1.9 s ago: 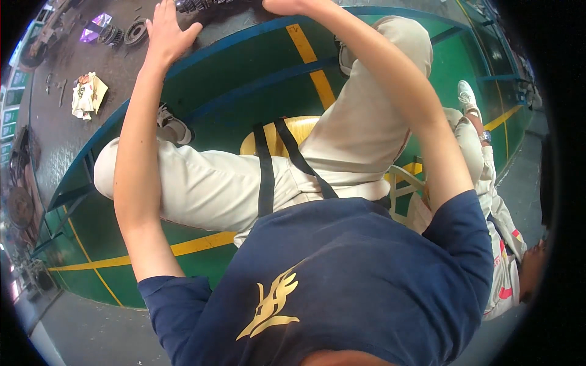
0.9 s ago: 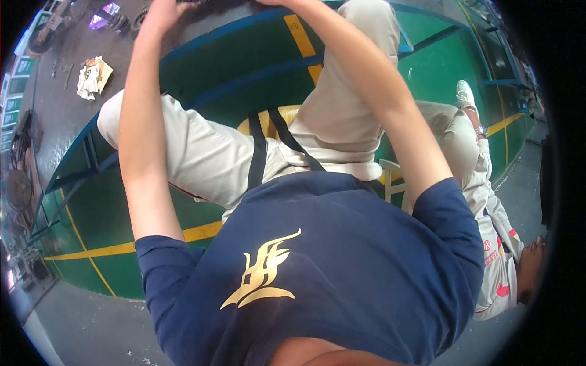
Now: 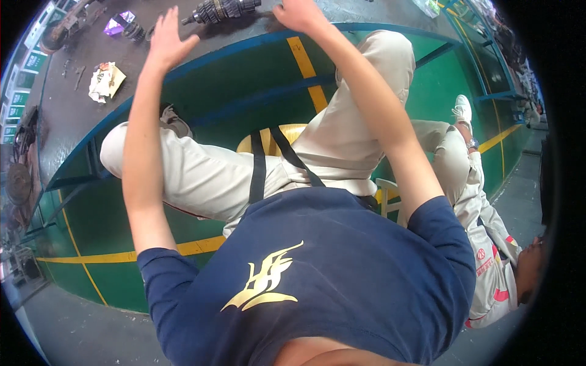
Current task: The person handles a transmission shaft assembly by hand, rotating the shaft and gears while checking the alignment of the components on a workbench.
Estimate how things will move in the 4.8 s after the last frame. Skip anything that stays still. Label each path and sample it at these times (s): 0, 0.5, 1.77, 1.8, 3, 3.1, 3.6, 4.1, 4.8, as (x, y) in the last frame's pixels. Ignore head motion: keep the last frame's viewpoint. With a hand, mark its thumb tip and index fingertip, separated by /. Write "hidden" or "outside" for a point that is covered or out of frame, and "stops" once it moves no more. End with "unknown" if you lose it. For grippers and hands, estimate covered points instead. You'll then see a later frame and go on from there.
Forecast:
transmission shaft assembly with gears: (229, 7) (208, 12) (231, 11) (229, 11) (230, 9) (229, 12) (227, 9) (226, 9) outside
left hand: (194, 36)/(174, 6) (185, 31)/outside (208, 56)/(188, 19) (207, 56)/(188, 19) (191, 44)/(175, 12) (194, 41)/(181, 11) (200, 63)/(183, 22) (194, 38)/(180, 5) (179, 20)/outside
right hand: (276, 5)/outside (262, 7)/outside (278, 24)/outside (279, 24)/outside (289, 7)/outside (278, 10)/outside (287, 31)/outside (281, 11)/outside outside

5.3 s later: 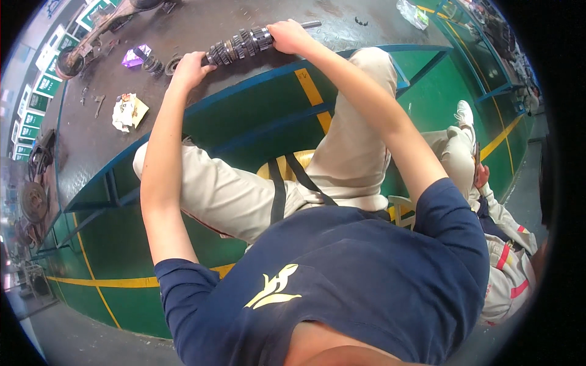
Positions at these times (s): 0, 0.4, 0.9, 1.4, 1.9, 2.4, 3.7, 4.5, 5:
transmission shaft assembly with gears: (241, 46) (248, 49) (251, 46) (254, 44) (249, 52) (249, 49) (247, 51) (247, 47) (245, 46)
left hand: (213, 67)/(208, 59) (221, 67)/(218, 58) (220, 64)/(217, 54) (233, 81)/(214, 48) (218, 83)/(210, 51) (212, 90)/(205, 53) (212, 75)/(207, 47) (232, 80)/(206, 48) (234, 94)/(209, 59)
right hand: (276, 41)/(273, 37) (281, 43)/(279, 43) (285, 45)/(279, 34) (286, 57)/(285, 29) (272, 57)/(268, 30) (285, 58)/(279, 27) (290, 53)/(275, 30) (292, 57)/(277, 27) (297, 62)/(284, 32)

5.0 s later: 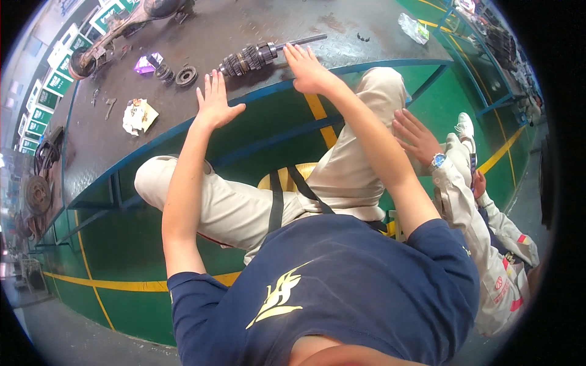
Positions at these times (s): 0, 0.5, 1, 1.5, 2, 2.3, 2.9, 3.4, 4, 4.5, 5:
left hand: (239, 105)/(216, 70) (227, 76)/(207, 49) (237, 100)/(212, 67) (236, 85)/(212, 55) (241, 111)/(218, 72) (229, 84)/(207, 48) (221, 94)/(210, 60) (214, 77)/(210, 46) (212, 97)/(205, 55) (216, 79)/(210, 51) (224, 89)/(206, 56)
right hand: (300, 76)/(287, 47) (287, 55)/(278, 35) (300, 76)/(288, 50) (279, 67)/(280, 37) (293, 84)/(284, 51) (292, 46)/(284, 22) (296, 59)/(281, 35) (289, 62)/(271, 37) (305, 75)/(287, 48) (288, 54)/(277, 27) (296, 59)/(280, 31)

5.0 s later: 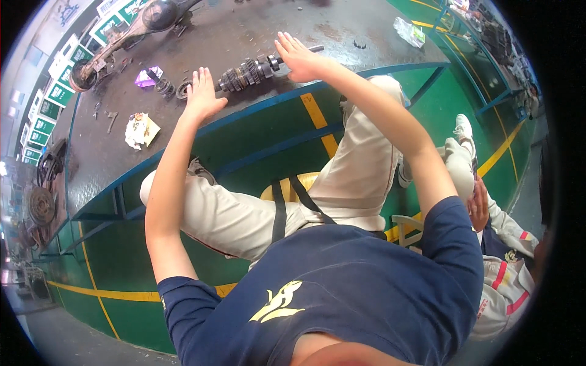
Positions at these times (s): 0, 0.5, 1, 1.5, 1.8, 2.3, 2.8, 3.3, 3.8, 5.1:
transmission shaft assembly with gears: (251, 72) (246, 66) (246, 61) (242, 67) (247, 67) (246, 66) (254, 73) (255, 74) (255, 76) (253, 71)
left hand: (223, 100)/(205, 68) (217, 115)/(206, 81) (215, 79)/(214, 59) (213, 84)/(209, 65) (217, 81)/(214, 75) (220, 82)/(216, 67) (229, 92)/(222, 83) (239, 103)/(218, 73) (238, 109)/(213, 75) (242, 85)/(219, 71)
right hand: (294, 68)/(277, 40) (299, 76)/(285, 51) (277, 62)/(273, 52) (272, 63)/(270, 52) (277, 67)/(274, 56) (277, 67)/(274, 63) (284, 67)/(281, 64) (283, 79)/(283, 57) (302, 83)/(281, 60) (283, 76)/(273, 57)

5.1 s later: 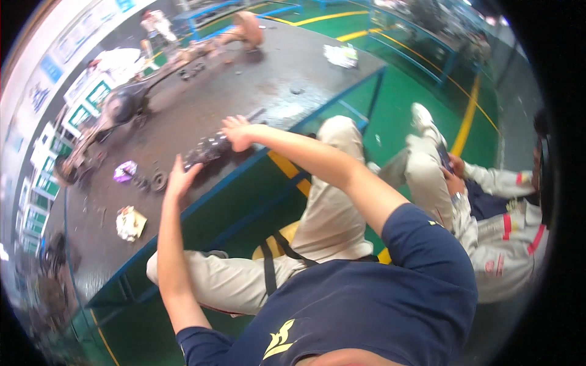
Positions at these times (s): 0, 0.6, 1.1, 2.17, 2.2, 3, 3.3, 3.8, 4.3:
transmission shaft assembly with gears: (209, 149) (209, 151) (208, 153) (206, 150) (207, 152) (207, 148) (202, 139) (202, 147) (205, 146)
left hand: (202, 165)/(181, 156) (207, 178)/(176, 159) (202, 180)/(176, 162) (202, 176)/(176, 155) (203, 178)/(178, 156) (191, 156)/(173, 148) (197, 163)/(174, 150) (184, 153)/(170, 153) (187, 158)/(167, 153)
right hand: (236, 145)/(223, 129) (252, 151)/(227, 128) (237, 159)/(222, 122) (228, 158)/(221, 127) (230, 156)/(223, 128) (215, 132)/(222, 114) (223, 143)/(224, 114) (211, 137)/(219, 119) (217, 133)/(222, 111)

